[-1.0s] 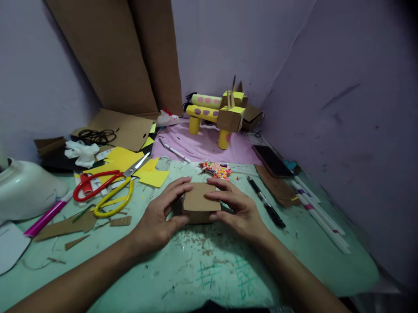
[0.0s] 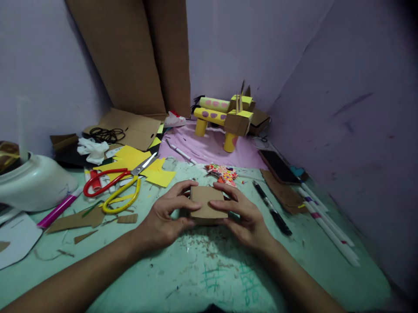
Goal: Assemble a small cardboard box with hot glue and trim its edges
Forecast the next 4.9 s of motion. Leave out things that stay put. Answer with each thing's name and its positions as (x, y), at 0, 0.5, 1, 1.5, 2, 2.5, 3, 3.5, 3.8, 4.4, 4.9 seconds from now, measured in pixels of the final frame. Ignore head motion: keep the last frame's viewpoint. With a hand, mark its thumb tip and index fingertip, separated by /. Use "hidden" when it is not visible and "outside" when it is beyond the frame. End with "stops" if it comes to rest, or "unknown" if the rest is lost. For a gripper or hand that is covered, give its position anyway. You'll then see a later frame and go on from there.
small brown cardboard box: (208, 205) (208, 205) (207, 204) (208, 205) (210, 203) (206, 219) (205, 221) (204, 211) (192, 184) (198, 186) (198, 189)
left hand: (195, 219)/(201, 211) (193, 219)/(200, 211) (193, 219)/(199, 209) (193, 219)/(198, 209) (195, 214)/(201, 199) (197, 207)/(197, 195) (199, 207)/(197, 195) (194, 201)/(191, 189) (182, 185)/(172, 173) (186, 191)/(182, 175) (188, 194)/(190, 176)
right hand: (218, 218)/(212, 203) (217, 221)/(215, 202) (215, 217)/(222, 198) (215, 220)/(221, 190) (218, 209)/(219, 196) (211, 252)/(213, 191) (205, 243)/(211, 195) (217, 231)/(230, 178) (232, 205)/(231, 199) (211, 201)/(217, 190) (208, 201)/(210, 186)

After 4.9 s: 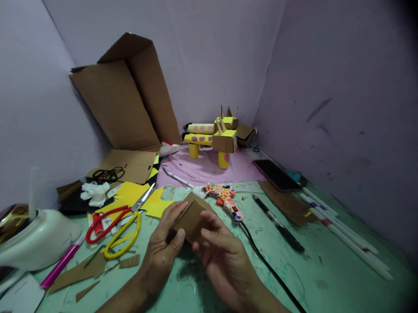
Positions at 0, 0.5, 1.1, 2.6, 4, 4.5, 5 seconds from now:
small brown cardboard box: (193, 219) (194, 221) (196, 223) (203, 231) (212, 224) (206, 233) (203, 234)
left hand: (185, 225)/(186, 205) (187, 227)/(189, 205) (181, 226)/(189, 205) (193, 244)/(210, 233) (198, 243)/(194, 205) (201, 251)/(201, 213) (197, 251)/(201, 217)
right hand: (200, 232)/(203, 214) (201, 237)/(208, 223) (224, 268)/(217, 252) (220, 237)/(216, 242) (216, 245)/(216, 200) (214, 249)/(206, 227) (218, 244)/(204, 226)

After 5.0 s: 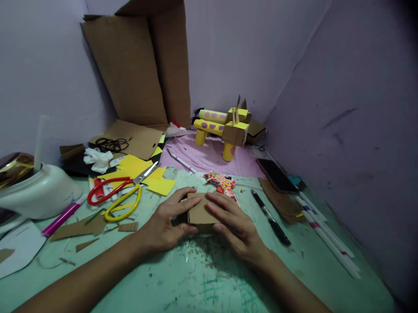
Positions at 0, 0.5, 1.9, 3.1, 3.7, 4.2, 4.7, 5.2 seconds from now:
small brown cardboard box: (203, 213) (202, 213) (204, 212) (198, 219) (205, 219) (208, 217) (202, 209) (212, 217)
left hand: (194, 227)/(204, 198) (196, 227)/(205, 205) (191, 225)/(202, 207) (184, 233)/(190, 194) (194, 231)/(198, 201) (200, 222)/(199, 198) (196, 221)/(194, 192) (193, 226)/(187, 177)
right hand: (215, 224)/(207, 205) (214, 225)/(205, 208) (207, 234)/(222, 207) (205, 257)/(220, 189) (214, 231)/(213, 197) (220, 215)/(215, 200) (235, 208)/(232, 181) (214, 228)/(223, 200)

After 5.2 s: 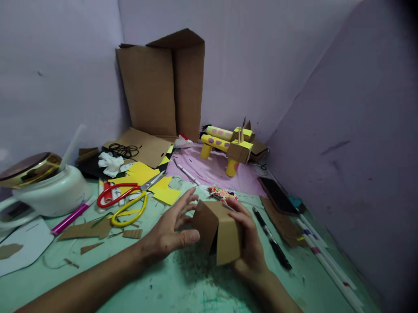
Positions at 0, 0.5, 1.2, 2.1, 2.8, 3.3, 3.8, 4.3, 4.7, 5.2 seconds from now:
small brown cardboard box: (216, 231) (209, 226) (211, 234) (210, 227) (213, 234) (213, 238) (217, 236) (217, 232) (211, 227) (216, 226)
left hand: (201, 237)/(195, 188) (197, 249)/(201, 194) (208, 256)/(200, 199) (206, 231)/(199, 213) (205, 254)/(208, 209) (200, 256)/(202, 215) (211, 250)/(207, 213) (209, 245)/(204, 202) (206, 235)/(203, 196) (203, 228)/(208, 204)
right hand: (217, 242)/(228, 215) (209, 258)/(222, 219) (206, 255)/(223, 208) (218, 260)/(230, 198) (204, 258)/(216, 213) (202, 265)/(223, 209) (205, 254)/(212, 215) (208, 245)/(219, 211) (199, 275)/(227, 218) (209, 248)/(223, 206)

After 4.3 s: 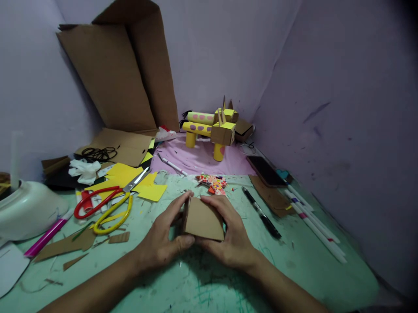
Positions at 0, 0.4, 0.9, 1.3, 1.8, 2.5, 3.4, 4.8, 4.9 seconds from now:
small brown cardboard box: (202, 221) (194, 217) (201, 215) (194, 223) (196, 226) (196, 229) (196, 222) (190, 218) (195, 224)
left hand: (194, 235)/(189, 193) (188, 227)/(187, 187) (188, 219)/(193, 194) (186, 220)/(189, 197) (189, 228)/(191, 201) (192, 257)/(195, 210) (194, 248)/(192, 202) (178, 209)/(189, 201) (183, 222)/(195, 205)
right hand: (194, 236)/(201, 200) (187, 267)/(204, 207) (198, 237)/(205, 194) (195, 241)/(208, 193) (190, 257)/(201, 202) (196, 248)/(202, 212) (195, 243)/(202, 200) (189, 243)/(210, 220) (187, 252)/(208, 205)

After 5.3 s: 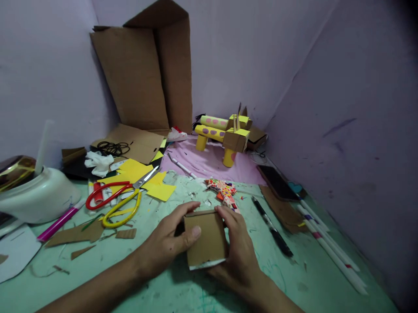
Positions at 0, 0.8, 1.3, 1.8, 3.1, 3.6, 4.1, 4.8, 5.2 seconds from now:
small brown cardboard box: (205, 238) (197, 216) (195, 210) (191, 203) (187, 197) stops
colorful patterned hot glue gun: (223, 190) (223, 190) (237, 181) (240, 210) (228, 224) (229, 223) stops
left hand: (201, 227)/(200, 206) (194, 225)/(185, 190) (192, 218)/(180, 182) (187, 212)/(177, 180) (182, 207)/(176, 181) stops
right hand: (198, 251)/(217, 208) (227, 200)/(234, 202) (233, 189)/(238, 198) (236, 230)/(230, 228) (225, 241)/(211, 227) (226, 240)/(215, 232) (226, 241)/(213, 233) (225, 240)/(212, 231) (228, 237)/(218, 235)

